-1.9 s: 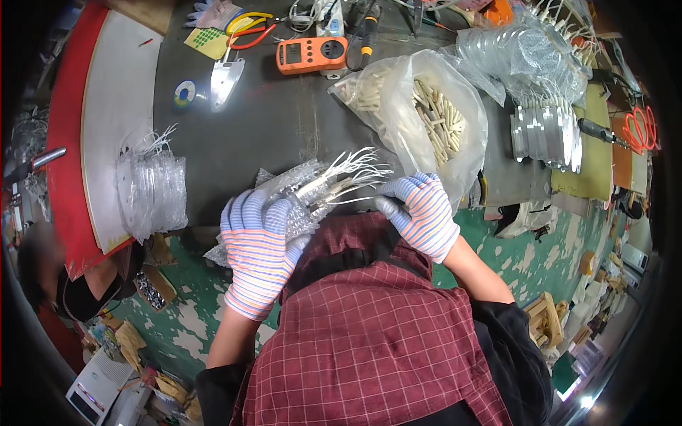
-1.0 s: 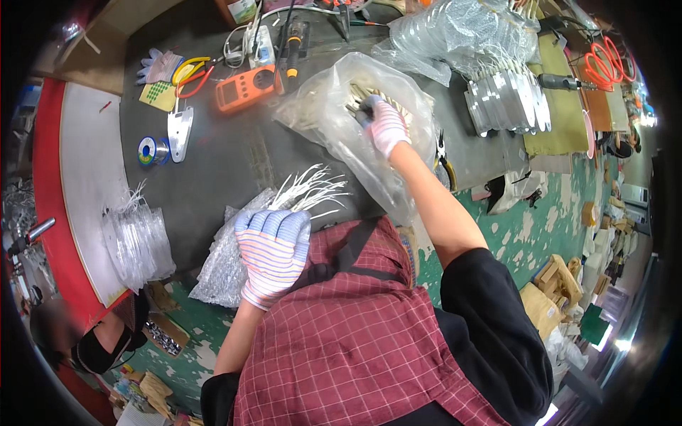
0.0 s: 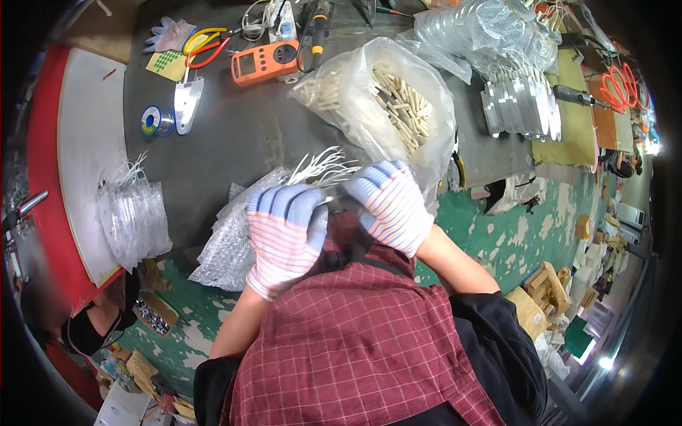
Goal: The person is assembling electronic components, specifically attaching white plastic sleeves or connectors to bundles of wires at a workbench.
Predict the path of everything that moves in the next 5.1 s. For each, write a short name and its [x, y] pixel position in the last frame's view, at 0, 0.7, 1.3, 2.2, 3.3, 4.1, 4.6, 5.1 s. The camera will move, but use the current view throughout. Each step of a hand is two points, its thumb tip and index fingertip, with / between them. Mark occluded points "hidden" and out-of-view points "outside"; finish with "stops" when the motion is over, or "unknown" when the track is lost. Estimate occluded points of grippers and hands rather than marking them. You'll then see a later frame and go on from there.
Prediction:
large bundle of bubble-wrapped wired components: [241, 229] [252, 225] [253, 221] [259, 222] [268, 220] [233, 225] [224, 231] [244, 215]
white wire sleeve: [331, 198] [291, 217] [288, 223] hidden hidden hidden hidden hidden
left hand: [318, 215]/[316, 202] [273, 253]/[250, 220] [280, 252]/[257, 218] [255, 259]/[229, 198] [249, 179]/[271, 173] [171, 200]/[219, 184] [216, 229]/[213, 182] [225, 212]/[232, 174]
right hand: [353, 202]/[349, 187] [317, 213]/[297, 204] [301, 217]/[296, 212] [350, 223]/[351, 220] [302, 166]/[291, 166] [271, 181]/[264, 174] [260, 186]/[259, 176] [273, 167]/[273, 158]

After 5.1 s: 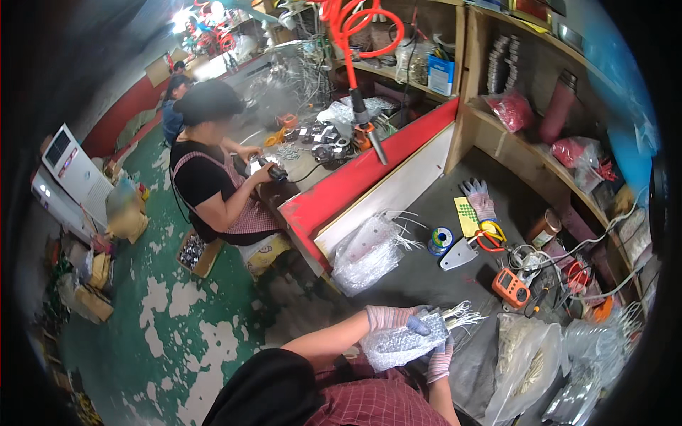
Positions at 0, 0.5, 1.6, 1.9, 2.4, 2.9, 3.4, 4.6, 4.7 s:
large bundle of bubble-wrapped wired components: [405, 340] [412, 337] [403, 343] [411, 326] [423, 334] [411, 326] [417, 330] [411, 329] [411, 330]
left hand: [427, 332]/[441, 318] [432, 329]/[445, 312] [423, 334]/[441, 320] [402, 312]/[407, 306] unknown
right hand: [444, 337]/[444, 331] [441, 328]/[432, 322] [420, 349]/[439, 335] [415, 335]/[432, 325] [434, 340]/[438, 329] [427, 323]/[428, 310] [429, 325]/[431, 312] [426, 332]/[434, 316] [428, 335]/[437, 316]

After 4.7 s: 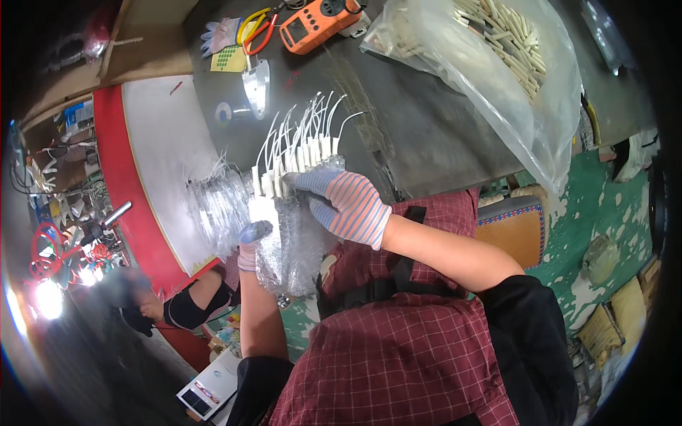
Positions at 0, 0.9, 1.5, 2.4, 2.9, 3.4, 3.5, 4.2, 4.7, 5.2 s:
large bundle of bubble-wrapped wired components: [294, 220] [298, 228] [253, 97] [239, 82] stops
small bundle of bubble-wrapped wired components: [223, 210] [223, 210] [223, 210] [223, 210] [223, 210] [219, 213] [216, 212] [254, 235] [367, 206] [380, 183]
left hand: [259, 221]/[275, 186] [268, 200]/[312, 187] [242, 81]/[272, 61] [256, 227]/[252, 215] [249, 240]/[247, 234] [224, 216]/[233, 204] [230, 215]/[229, 210] [255, 232]/[243, 221] [389, 197]/[408, 162] [368, 180]/[349, 140]
right hand: [314, 197]/[293, 175] [335, 171]/[323, 173] [272, 47]/[263, 70] [334, 83]/[337, 80] [266, 196]/[280, 184] [210, 196]/[239, 164] [215, 190]/[231, 170] [257, 219]/[261, 191] [395, 198]/[375, 178] [428, 208]/[418, 215]

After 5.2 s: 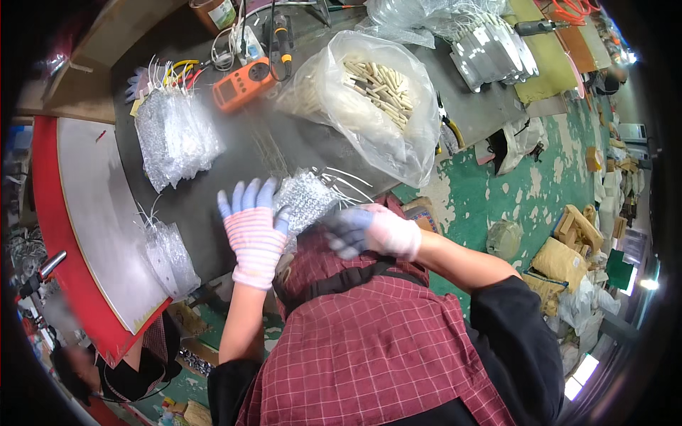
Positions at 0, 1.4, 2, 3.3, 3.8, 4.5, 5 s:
small bundle of bubble-wrapped wired components: [302, 204] [296, 206] [284, 216] [280, 217] [278, 218] stops
left hand: [285, 212]/[269, 181] [312, 226]/[296, 191] [331, 183]/[330, 174] stops
right hand: [339, 218]/[331, 227] [356, 166]/[359, 164] [362, 84]/[363, 82] [389, 93]/[386, 87] [396, 86]/[397, 71] [381, 178]/[383, 175] [376, 174]/[374, 164]

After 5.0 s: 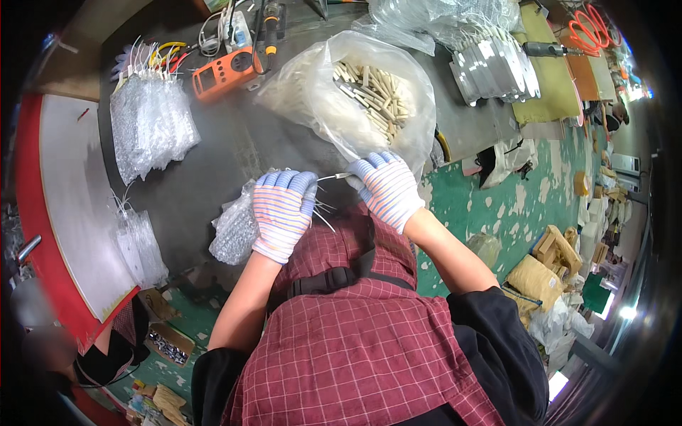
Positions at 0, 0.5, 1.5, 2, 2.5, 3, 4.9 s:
small bundle of bubble-wrapped wired components: [243, 223] [261, 208] [257, 214] [249, 217] [248, 220] [245, 222] [263, 213]
white wire sleeve: [343, 176] [296, 184] [264, 180] [284, 184] [299, 177] [293, 177] hidden
left hand: [310, 187]/[309, 177] [278, 231]/[263, 206] [272, 229]/[250, 204] [307, 222]/[290, 191] [315, 201]/[318, 190] [318, 197]/[316, 188] [274, 237]/[252, 204]
right hand: [355, 181]/[354, 170] [308, 188]/[313, 181] [302, 190]/[310, 179] [336, 186]/[341, 181] [369, 99]/[374, 94] [368, 101]/[373, 89] [317, 203]/[298, 196]

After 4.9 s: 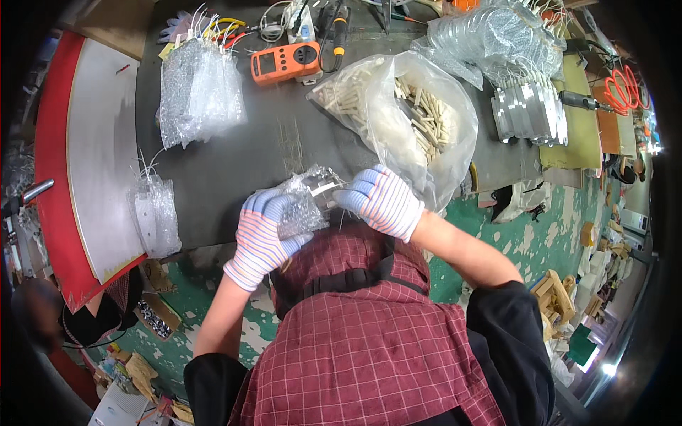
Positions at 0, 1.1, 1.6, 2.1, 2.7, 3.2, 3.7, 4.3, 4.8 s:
small bundle of bubble-wrapped wired components: [297, 207] [306, 198] [296, 196] [246, 223] [262, 224] [279, 210] [263, 237] [304, 209] [301, 200]
white wire sleeve: [323, 189] [237, 173] stops
left hand: [302, 232]/[289, 196] [300, 219]/[282, 189] [305, 220]/[276, 177] [191, 223]/[227, 185] [273, 241]/[247, 197] [297, 229]/[287, 193] [288, 256]/[295, 223] [309, 230]/[276, 190] [301, 227]/[280, 181]
right hand: [353, 207]/[336, 197] [363, 183]/[362, 179] [365, 170]/[363, 163] [300, 208]/[302, 209] [275, 210]/[265, 210] [293, 195]/[279, 202] [386, 133]/[361, 133] [338, 202]/[344, 194] [350, 182]/[356, 179]

